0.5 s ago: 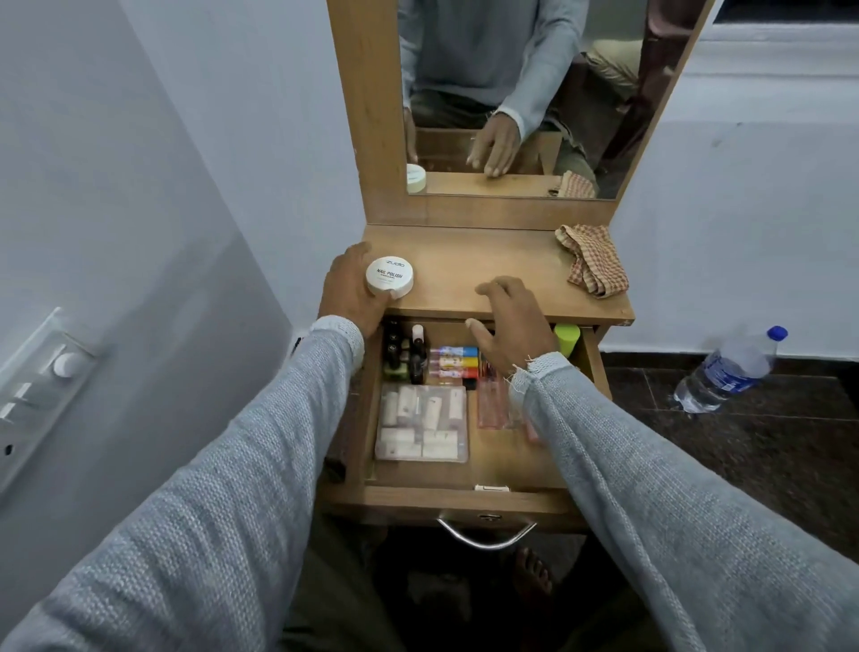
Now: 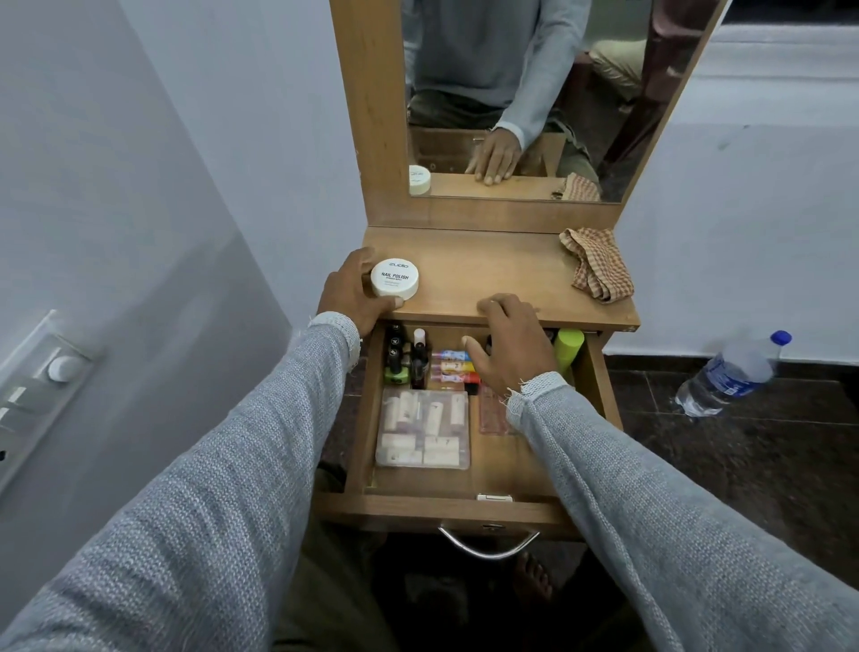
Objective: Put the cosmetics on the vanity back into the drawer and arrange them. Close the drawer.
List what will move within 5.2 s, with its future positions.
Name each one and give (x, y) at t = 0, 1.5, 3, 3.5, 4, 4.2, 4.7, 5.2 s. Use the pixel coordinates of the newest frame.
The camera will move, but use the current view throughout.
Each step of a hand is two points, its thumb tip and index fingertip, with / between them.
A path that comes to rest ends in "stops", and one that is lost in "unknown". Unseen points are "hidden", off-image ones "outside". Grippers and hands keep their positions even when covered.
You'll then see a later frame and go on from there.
round white nail polish remover jar: (395, 280) (500, 457) (505, 462) stops
left hand: (401, 305)/(372, 253) (471, 451)/(480, 444) (473, 451)/(490, 439) (475, 455)/(486, 435) (473, 453)/(487, 437) (476, 449)/(490, 438) (475, 468)/(484, 456) (447, 534)/(455, 550)
right hand: (467, 336)/(482, 307) (509, 448)/(518, 438) (527, 453)/(523, 434) (528, 453)/(523, 434) (528, 450)/(523, 435) (528, 450)/(522, 437) (540, 446)/(546, 462) (512, 552)/(520, 574)

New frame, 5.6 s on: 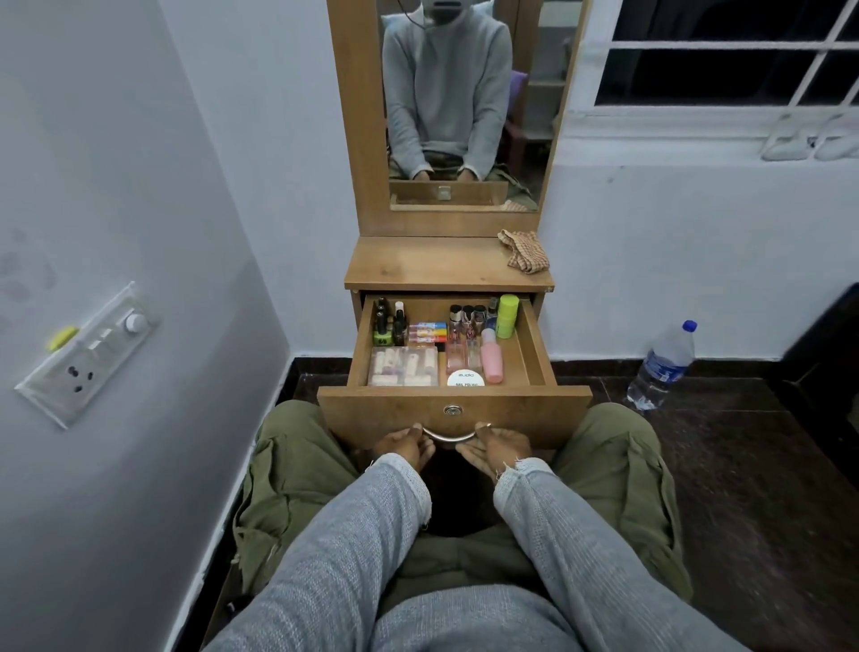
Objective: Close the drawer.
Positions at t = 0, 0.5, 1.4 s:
wooden drawer with metal handle: (452, 376) (451, 371) (449, 330)
left hand: (419, 426)/(426, 431) (421, 419)/(422, 421) (424, 330)/(423, 330)
right hand: (471, 424)/(469, 434) (470, 417)/(467, 424) (463, 328)/(464, 330)

